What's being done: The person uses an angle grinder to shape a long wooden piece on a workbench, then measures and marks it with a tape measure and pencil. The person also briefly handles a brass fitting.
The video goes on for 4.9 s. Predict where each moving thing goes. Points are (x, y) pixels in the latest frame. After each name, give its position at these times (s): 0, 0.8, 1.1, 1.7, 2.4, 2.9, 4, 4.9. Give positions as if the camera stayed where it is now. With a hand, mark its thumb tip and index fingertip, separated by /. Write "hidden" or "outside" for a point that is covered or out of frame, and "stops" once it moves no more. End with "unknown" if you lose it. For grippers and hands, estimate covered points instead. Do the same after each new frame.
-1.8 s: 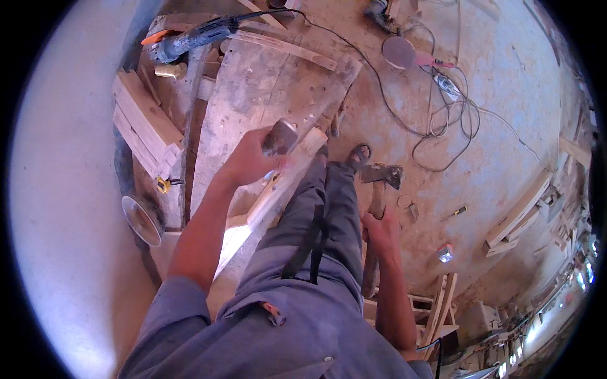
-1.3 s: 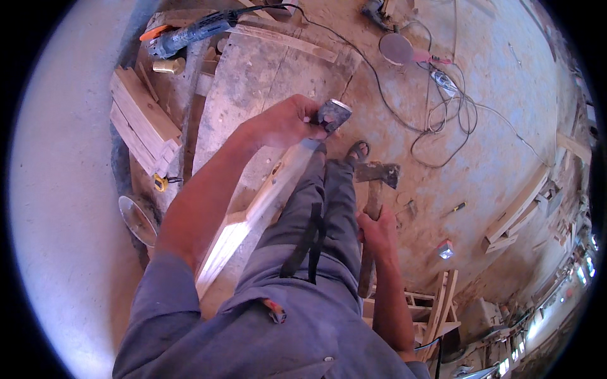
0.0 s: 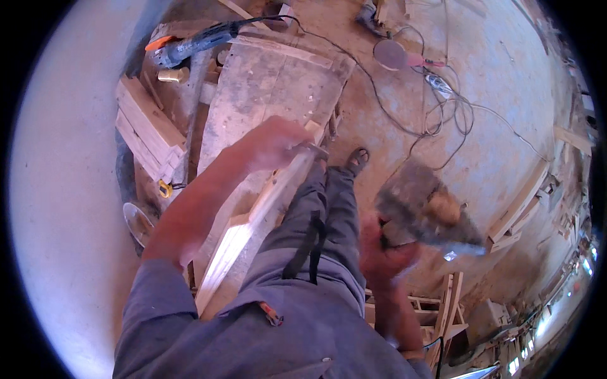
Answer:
flat slotted metal plane blade: (316, 151) (270, 109) (274, 149) (285, 165) (246, 163) (243, 172) stops
wooden-handled axe: (406, 227) (365, 205) (370, 216) (365, 213) (374, 211) (332, 133) (303, 82) (259, 117)
long shaped wooden piece: (252, 216) (252, 216) (252, 216) (252, 216) (252, 216) (237, 228) (239, 246) (247, 222)
left hand: (302, 151)/(310, 147) (276, 115)/(276, 115) (270, 156)/(274, 145) (294, 177)/(285, 159) (252, 175)/(242, 162) (286, 205)/(272, 187) (286, 214)/(278, 196) (292, 191)/(283, 176)
right hand: (360, 221)/(374, 207) (347, 214)/(358, 205) (355, 227)/(364, 225) (352, 223)/(361, 222) (362, 223)/(369, 226) (334, 151)/(344, 144) (334, 149)/(319, 131) (320, 67)/(299, 63)

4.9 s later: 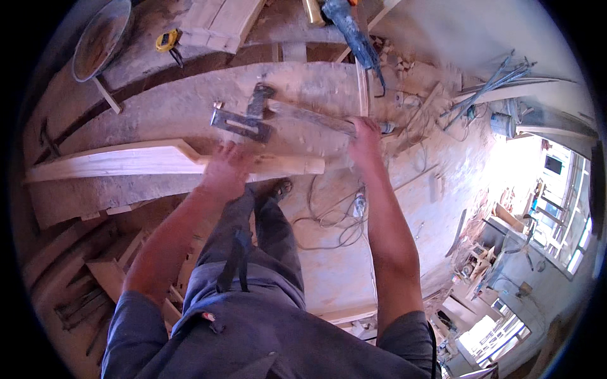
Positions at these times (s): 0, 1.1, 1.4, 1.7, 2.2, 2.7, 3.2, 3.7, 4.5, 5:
long shaped wooden piece: (188, 159) (189, 161) (191, 161) (189, 162) (189, 162) (189, 162) (189, 162) (189, 162) (187, 162) (278, 148)
angle grinder with orange disc: (349, 28) (361, 35) (385, 186) (351, 236) (351, 255) (363, 253) (342, 254) (332, 249) (357, 249) (392, 251)
left hand: (243, 176)/(250, 159) (306, 176)/(310, 160) (300, 179)/(302, 164) (333, 247)/(330, 233) (338, 247)/(339, 244) (350, 235)/(349, 238) (342, 248)/(334, 243) (327, 231)/(327, 240) (247, 173)/(250, 146) (330, 159)/(332, 138)
right hand: (354, 138)/(350, 121) (370, 76)/(374, 62) (367, 221)/(370, 199) (333, 260)/(335, 232) (337, 267)/(333, 240) (348, 261)/(344, 234) (337, 265)/(330, 240) (323, 259)/(319, 231) (340, 258)/(337, 239) (374, 261)/(370, 244)

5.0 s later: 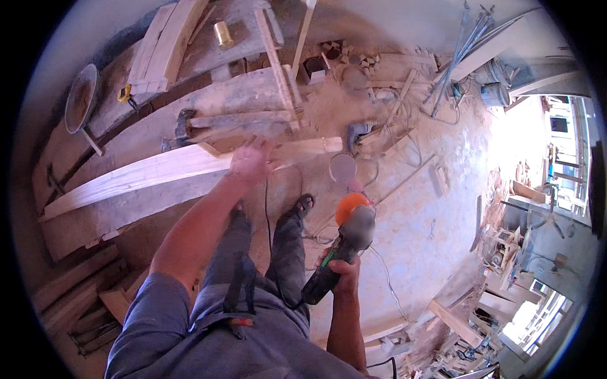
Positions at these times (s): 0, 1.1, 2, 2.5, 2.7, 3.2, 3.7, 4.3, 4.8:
angle grinder with orange disc: (343, 248) (365, 216) (351, 183) (349, 178) (350, 176) (349, 173) (352, 172) (356, 167) (365, 169)
left hand: (275, 165)/(272, 143) (359, 202)/(366, 214) (263, 146)/(257, 144) (263, 138)/(256, 146) stops
right hand: (334, 265)/(332, 247) (361, 227)/(354, 212) (340, 201)/(341, 191) (341, 196)/(339, 186) (341, 194)/(340, 184) (340, 189)/(339, 181) (343, 186)/(340, 178) (350, 174)/(345, 170) (360, 176)/(354, 171)

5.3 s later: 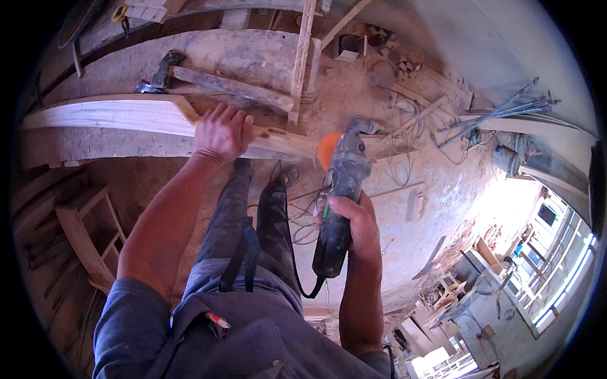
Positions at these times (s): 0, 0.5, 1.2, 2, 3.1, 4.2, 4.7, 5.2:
angle grinder with orange disc: (342, 194) (346, 192) (355, 184) (330, 201) (333, 210) (336, 203) (344, 190) (344, 204)
left hand: (249, 117)/(240, 124) (249, 120)/(241, 124) (249, 119)/(242, 123) (249, 118)/(238, 121) (234, 148)/(247, 126) (234, 140)/(242, 127) (234, 145)/(243, 127) (234, 140)/(250, 121)
right hand: (334, 200)/(330, 184) (341, 192)/(331, 182) (352, 173)/(347, 174) (313, 217)/(320, 197) (315, 224)/(319, 207) (321, 214)/(323, 198) (333, 196)/(331, 184) (328, 215)/(330, 196)

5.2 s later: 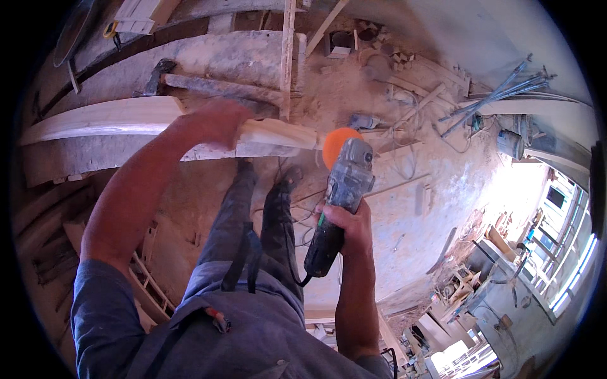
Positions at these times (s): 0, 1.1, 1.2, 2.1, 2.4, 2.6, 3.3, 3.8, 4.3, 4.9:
angle grinder with orange disc: (344, 196) (339, 191) (339, 190) (347, 179) (343, 193) (341, 203) (341, 197) (337, 191) (341, 191) (353, 193)
left hand: (230, 141)/(244, 121) (228, 140)/(241, 130) (228, 140)/(240, 130) (232, 141)/(241, 127) (231, 140)/(244, 124) (228, 142)/(242, 125) (225, 140)/(234, 128) stops
right hand: (328, 208)/(330, 189) (323, 200)/(326, 184) (324, 200)/(326, 184) (337, 177)/(330, 172) (328, 203)/(329, 184) (325, 214)/(327, 195) (323, 211)/(327, 190) (317, 205)/(324, 189) (326, 199)/(330, 186) (341, 195)/(338, 182)

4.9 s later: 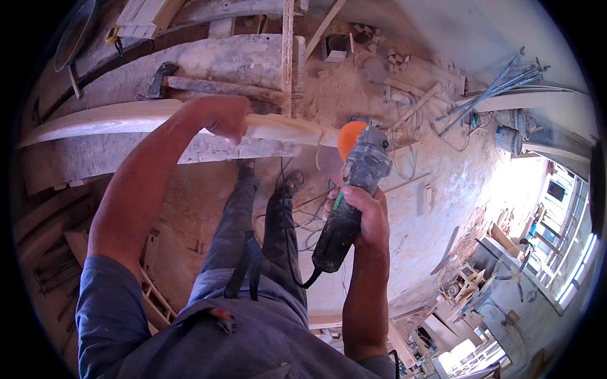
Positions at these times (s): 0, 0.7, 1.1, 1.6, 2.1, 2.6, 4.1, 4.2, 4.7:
long shaped wooden piece: (174, 111) (175, 118) (177, 122) (179, 125) (180, 128) (181, 132) (176, 128) (177, 127) (177, 134)
angle grinder with orange disc: (356, 188) (348, 187) (341, 192) (344, 194) (354, 194) (353, 197) (337, 200) (338, 200) (332, 199)
right hand: (343, 190)/(340, 179) (339, 190)/(335, 176) (331, 199)/(329, 185) (335, 199)/(332, 187) (343, 199)/(342, 186) (343, 202)/(342, 191) (318, 213)/(325, 197) (319, 213)/(325, 197) (312, 214)/(319, 200)

